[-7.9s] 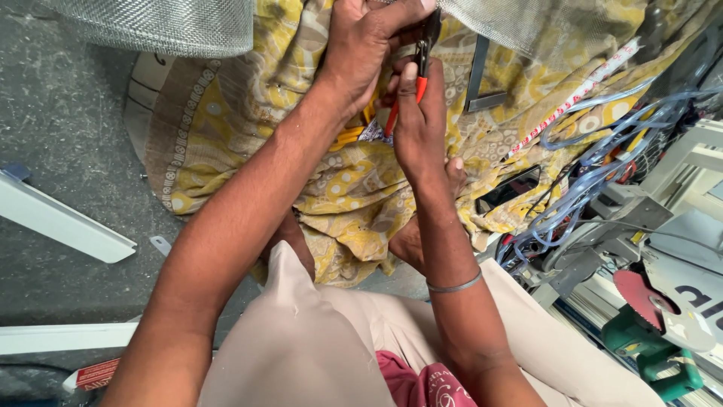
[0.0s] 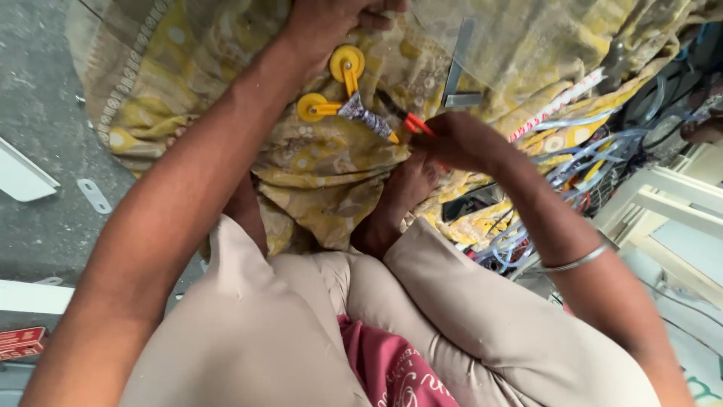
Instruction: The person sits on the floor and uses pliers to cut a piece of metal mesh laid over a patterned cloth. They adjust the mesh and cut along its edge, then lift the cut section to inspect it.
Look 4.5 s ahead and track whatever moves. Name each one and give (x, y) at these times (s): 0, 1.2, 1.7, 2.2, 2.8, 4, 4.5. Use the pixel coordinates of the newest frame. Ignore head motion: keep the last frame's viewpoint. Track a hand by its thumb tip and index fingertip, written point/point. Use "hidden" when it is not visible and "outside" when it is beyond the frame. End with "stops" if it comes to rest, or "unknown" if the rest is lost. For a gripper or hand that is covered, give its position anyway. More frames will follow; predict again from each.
red-handled cutting pliers: (411, 121) (419, 67) (418, 64) (418, 62) (454, 32) (452, 37) (451, 31)
flat sheet of metal mesh: hidden (506, 68) (508, 72) (511, 76) outside stops
right hand: (414, 141)/(425, 151) (415, 84)/(407, 93) unknown

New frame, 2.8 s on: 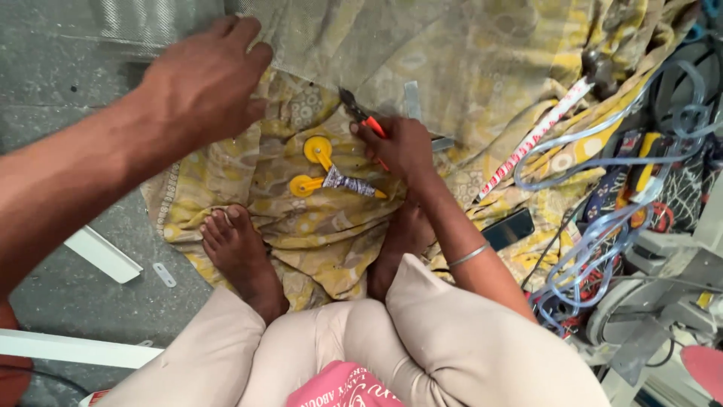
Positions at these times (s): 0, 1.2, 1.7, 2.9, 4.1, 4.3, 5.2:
left hand: (257, 107)/(257, 65) (274, 84)/(283, 69) (271, 83)/(282, 67) (269, 77)/(281, 63) (296, 79)/(280, 60) (298, 80)/(280, 59) (297, 71)/(291, 46)

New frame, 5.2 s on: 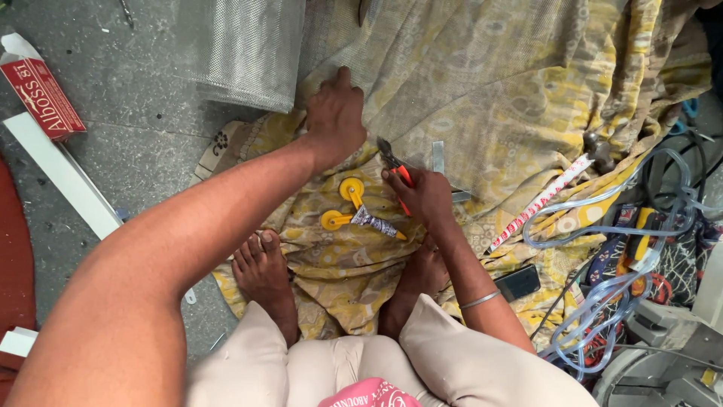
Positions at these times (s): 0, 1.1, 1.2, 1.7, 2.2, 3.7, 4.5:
left hand: (353, 127)/(351, 108) (353, 133)/(344, 127) (348, 134)/(343, 129) (334, 134)/(338, 127) (328, 120)/(311, 107) (316, 123)/(295, 115) (317, 125)/(292, 125)

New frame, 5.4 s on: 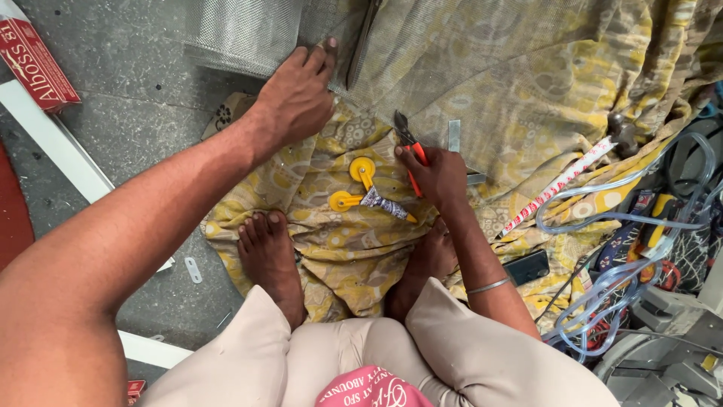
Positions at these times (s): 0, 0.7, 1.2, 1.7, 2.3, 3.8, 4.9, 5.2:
roll of metal mesh: (244, 34) (244, 34) (244, 34) (244, 34) (244, 34) (244, 34) (244, 34) (262, 6)
left hand: (323, 99)/(296, 102) (322, 102)/(292, 105) (323, 100)/(295, 103) (325, 79)/(327, 30) (323, 78)/(323, 33) (329, 78)/(321, 36) (348, 92)/(338, 35) (327, 56)/outside

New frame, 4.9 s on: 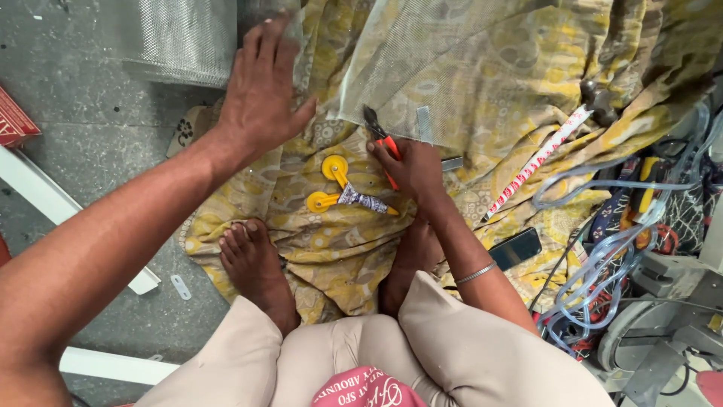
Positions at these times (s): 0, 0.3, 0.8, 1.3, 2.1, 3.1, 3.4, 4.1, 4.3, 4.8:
red-handled cutting pliers: (384, 144) (388, 142) (388, 142) (387, 144) (391, 145) (388, 145) (375, 148) (350, 158) (350, 158) hidden
roll of metal mesh: (183, 40) (187, 33) (181, 14) (156, 21) outside outside outside (119, 72) (108, 82) outside
left hand: (310, 102)/(289, 47) (280, 70)/(276, 12) (266, 31)/(262, 10) outside outside outside outside (149, 254)/(81, 218) (112, 269)/(66, 236) outside
right hand: (370, 146)/(392, 164) (374, 146)/(394, 164) (373, 144)/(390, 164) (374, 147)/(390, 160) (378, 144)/(390, 150) (375, 147)/(391, 156) (368, 159)/(395, 143) outside outside outside

